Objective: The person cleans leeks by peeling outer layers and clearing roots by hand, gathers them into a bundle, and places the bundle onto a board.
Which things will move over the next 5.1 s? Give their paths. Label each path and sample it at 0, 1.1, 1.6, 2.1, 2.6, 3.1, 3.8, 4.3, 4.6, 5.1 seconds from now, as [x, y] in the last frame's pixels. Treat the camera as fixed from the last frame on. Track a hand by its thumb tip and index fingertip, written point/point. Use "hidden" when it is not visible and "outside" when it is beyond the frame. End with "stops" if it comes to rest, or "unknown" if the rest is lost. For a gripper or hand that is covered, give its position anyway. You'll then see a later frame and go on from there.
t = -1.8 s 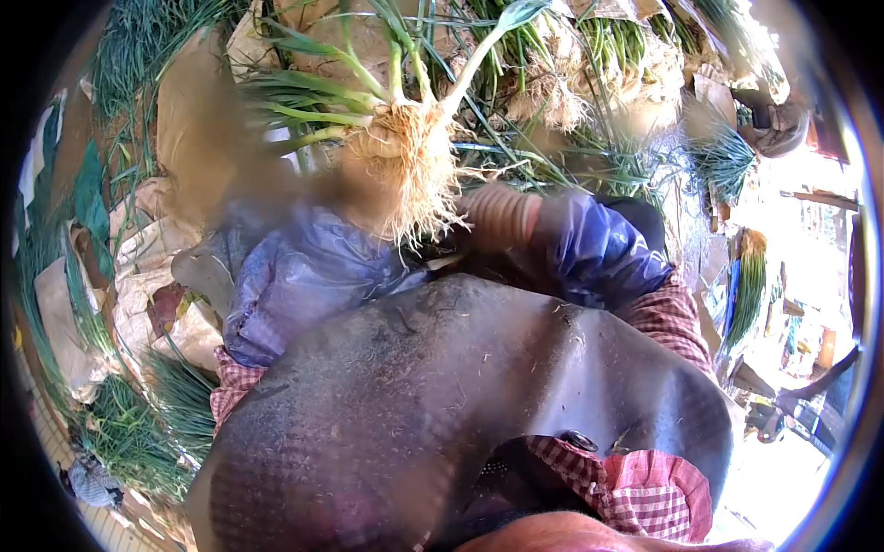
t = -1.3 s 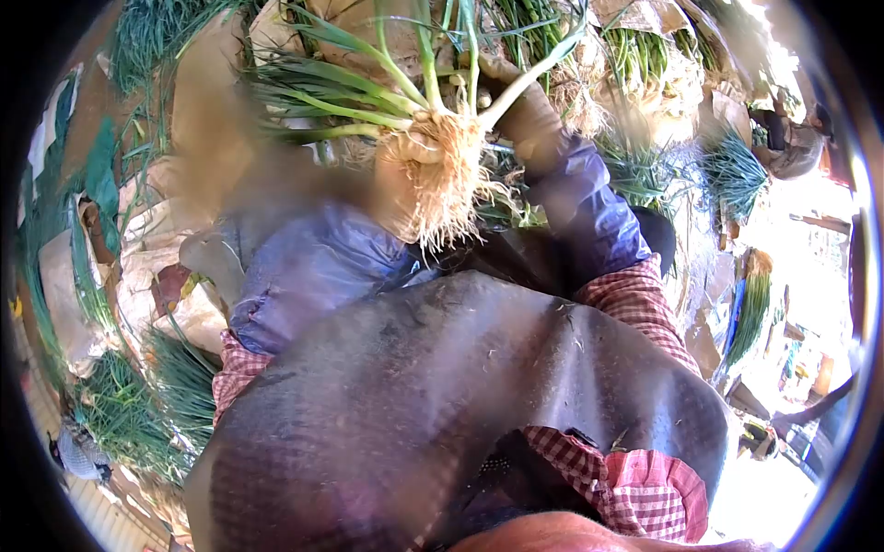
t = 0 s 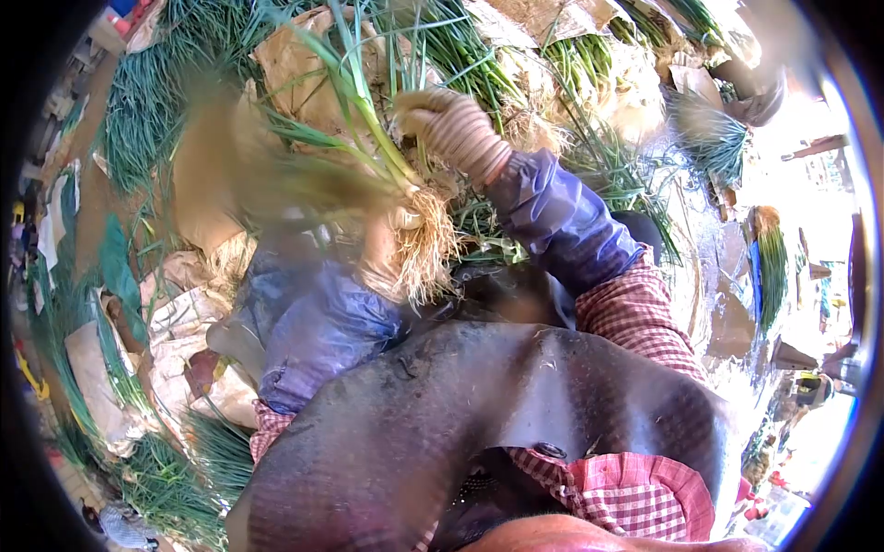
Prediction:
bundle of leeks: [391, 186] [377, 186] [375, 194] [379, 189] [376, 190] [372, 188] [377, 188] [383, 185] [374, 179] [385, 184]
pair of leeks: hidden [496, 79] [493, 77] [471, 102] [434, 116] [429, 134] [428, 129] [439, 102] [433, 101] [443, 98]
left hand: [414, 224]/[439, 197] [396, 209]/[417, 175] [394, 209]/[410, 176] [405, 212]/[417, 176] [413, 222]/[425, 188] [403, 220]/[421, 185] [407, 212]/[422, 185] [412, 215]/[416, 184] [405, 208]/[412, 176] [411, 213]/[418, 187]
right hand: [408, 123]/[398, 99] [506, 92]/[508, 95] [517, 97]/[521, 92] [461, 128]/[453, 141] [417, 158]/[428, 150] [463, 114]/[443, 130] [447, 209]/[446, 198] [420, 160]/[415, 151] [440, 153]/[433, 158] [443, 110]/[438, 124]

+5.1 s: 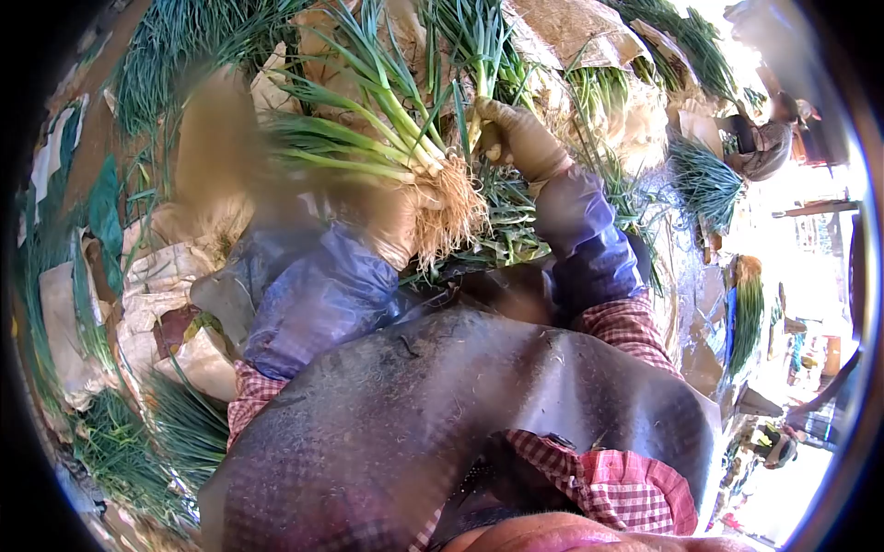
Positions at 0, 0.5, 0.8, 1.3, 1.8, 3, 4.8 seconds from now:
bundle of leeks: [407, 163] [412, 163] [406, 161] [413, 173] [398, 162] [407, 159] [390, 149]
pair of leeks: [482, 94] [482, 108] [476, 114] [497, 117] [476, 103] [475, 113] hidden
left hand: [428, 194]/[437, 172] [429, 198]/[436, 179] [430, 195]/[441, 177] [452, 211]/[468, 186] [423, 194]/[449, 167] [438, 191]/[454, 162] [405, 148]/[433, 141]
right hand: [483, 103]/[473, 115] [472, 147]/[474, 143] [469, 186]/[468, 195] [498, 88]/[502, 76] [645, 42]/[655, 37] [480, 161]/[471, 146] [541, 137]/[550, 142]

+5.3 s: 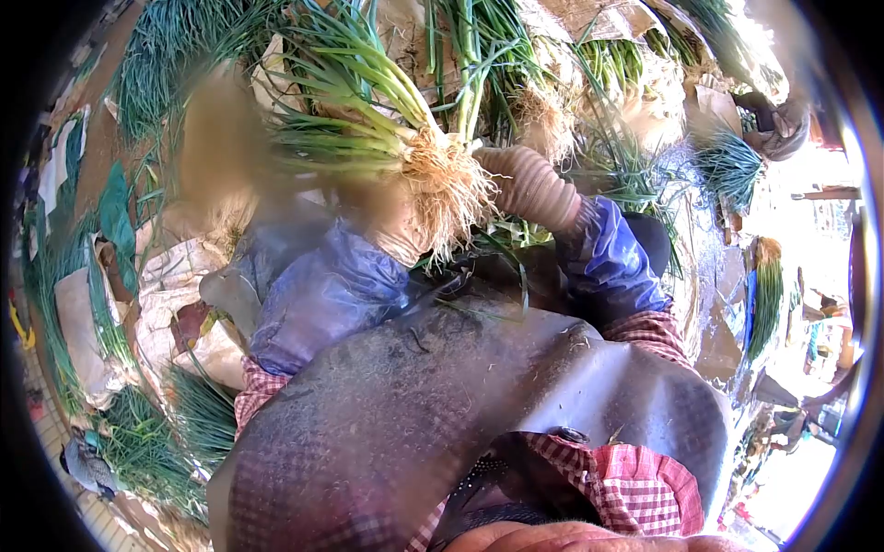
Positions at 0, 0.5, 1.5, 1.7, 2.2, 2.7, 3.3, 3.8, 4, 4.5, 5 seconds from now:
bundle of leeks: [398, 141] [389, 143] [379, 141] [386, 143] [398, 146] [398, 151] [391, 148] [395, 151] [399, 153] [389, 152] [350, 133]
leek with roots: [470, 99] [466, 92] [459, 87] [468, 86] [479, 83] [471, 87] [462, 91] [467, 92] [488, 79] [448, 85] [362, 59]
left hand: [426, 163]/[449, 145] [434, 178]/[449, 148] [420, 170]/[440, 139] [417, 152]/[451, 142] [441, 187]/[460, 160] [441, 190]/[453, 159] [435, 181]/[454, 155] [438, 175]/[463, 162] [441, 176]/[462, 157] [435, 182]/[450, 153] [346, 134]/[398, 116]
right hand: [470, 181]/[474, 163] [467, 69]/[463, 86] [747, 120]/[748, 104] [493, 109]/[477, 111] [478, 102]/[469, 120] [482, 99]/[477, 106] [491, 120]/[486, 109] [468, 133]/[449, 142] [474, 121]/[462, 125] [464, 146]/[467, 138] [539, 97]/[546, 80]

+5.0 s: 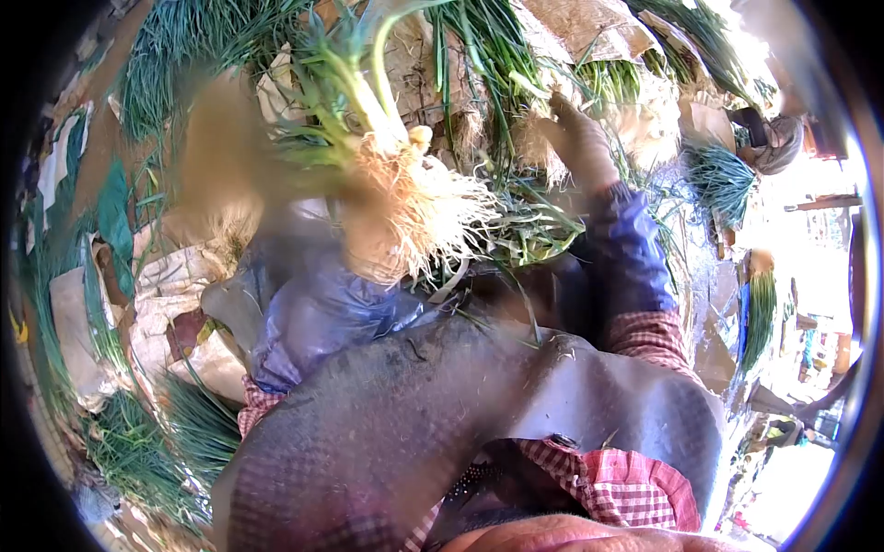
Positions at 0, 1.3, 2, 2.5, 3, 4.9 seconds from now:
bundle of leeks: [366, 149] [392, 156] [403, 160] [400, 156] [396, 165] [419, 156]
leek with roots: [525, 83] [482, 103] [492, 127] [492, 103] [490, 113] [509, 158]
left hand: [363, 150]/[414, 135] [437, 176]/[450, 155] [444, 202]/[453, 180] [440, 194]/[458, 170] [447, 204]/[459, 175] [446, 174]/[474, 160]
right hand: [542, 119]/[549, 102] [481, 164]/[481, 157] [552, 156]/[557, 147] [492, 134]/[480, 141] [496, 140]/[495, 128] [526, 186]/[521, 184]

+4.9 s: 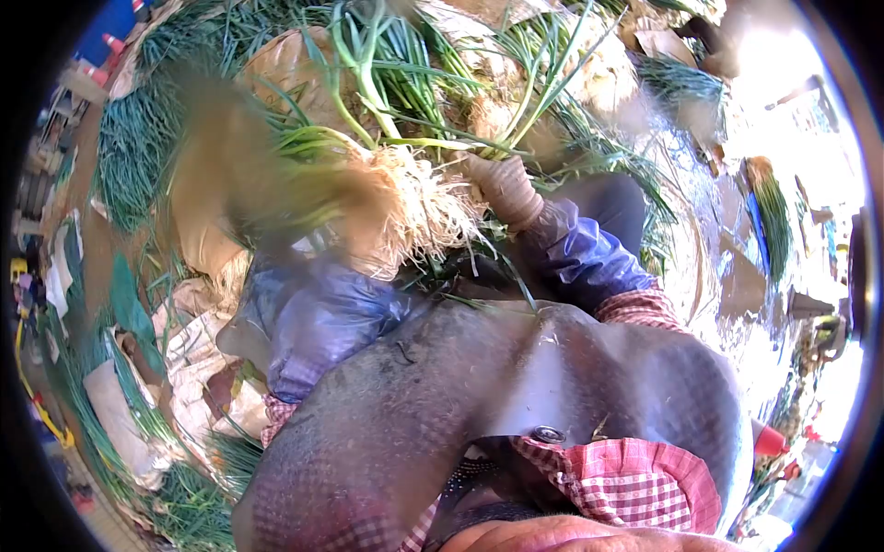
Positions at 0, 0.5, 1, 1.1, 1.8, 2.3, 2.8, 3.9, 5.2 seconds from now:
bundle of leeks: [345, 172] [350, 175] [344, 173] [342, 172] [354, 181] [356, 184] [354, 180] [364, 184] [321, 193]
leek with roots: [435, 144] [456, 147] [394, 117] [393, 115] [453, 119] [447, 119] [442, 104] [439, 118] [347, 124]
left hand: [372, 179]/[397, 158] [362, 171]/[399, 164] [371, 165]/[398, 163] [381, 170]/[405, 162] [392, 193]/[402, 180] [403, 199]/[407, 182] [404, 200]/[403, 176] [421, 213]/[430, 189] [374, 195]/[387, 184]
right hand: [457, 163]/[455, 163] [487, 142]/[479, 127] [418, 142]/[405, 157] [404, 166]/[390, 160] [438, 105]/[444, 123] [477, 77]/[471, 79] [434, 174]/[428, 164] [443, 144]/[438, 129] [409, 139]/[399, 142]

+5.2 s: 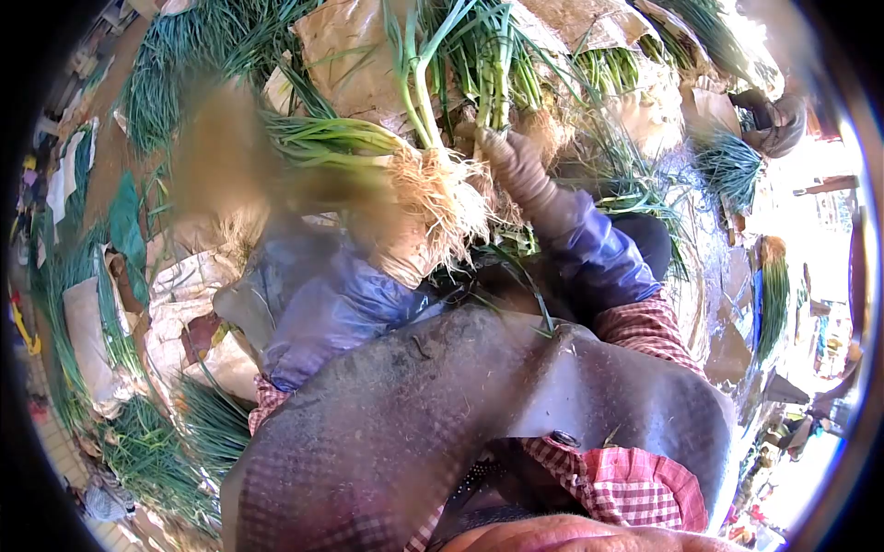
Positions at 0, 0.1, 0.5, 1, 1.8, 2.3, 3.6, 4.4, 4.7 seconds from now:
bundle of leeks: [380, 163] [389, 161] [379, 157] [388, 156] [398, 156] [403, 160] [400, 160] stops
leek with roots: [424, 99] [433, 103] [425, 101] [427, 100] [443, 103] [447, 104] [442, 108] stops
small clump of leeks: [493, 94] [490, 107] [494, 111] [487, 123] stops
left hand: [437, 181]/[451, 173] [440, 186]/[451, 174] [435, 185]/[451, 169] [423, 184]/[432, 175] [448, 190]/[453, 173] [447, 182]/[454, 169] [449, 190]/[464, 185] [430, 186]/[458, 178] [429, 182]/[453, 178]
right hand: [483, 134]/[467, 133] [469, 146]/[481, 159] [491, 147]/[484, 156] [541, 95]/[518, 107] [504, 143]/[498, 139] [520, 122]/[535, 125] [493, 133]/[487, 114] [514, 97]/[503, 95] [497, 148]/[495, 144]

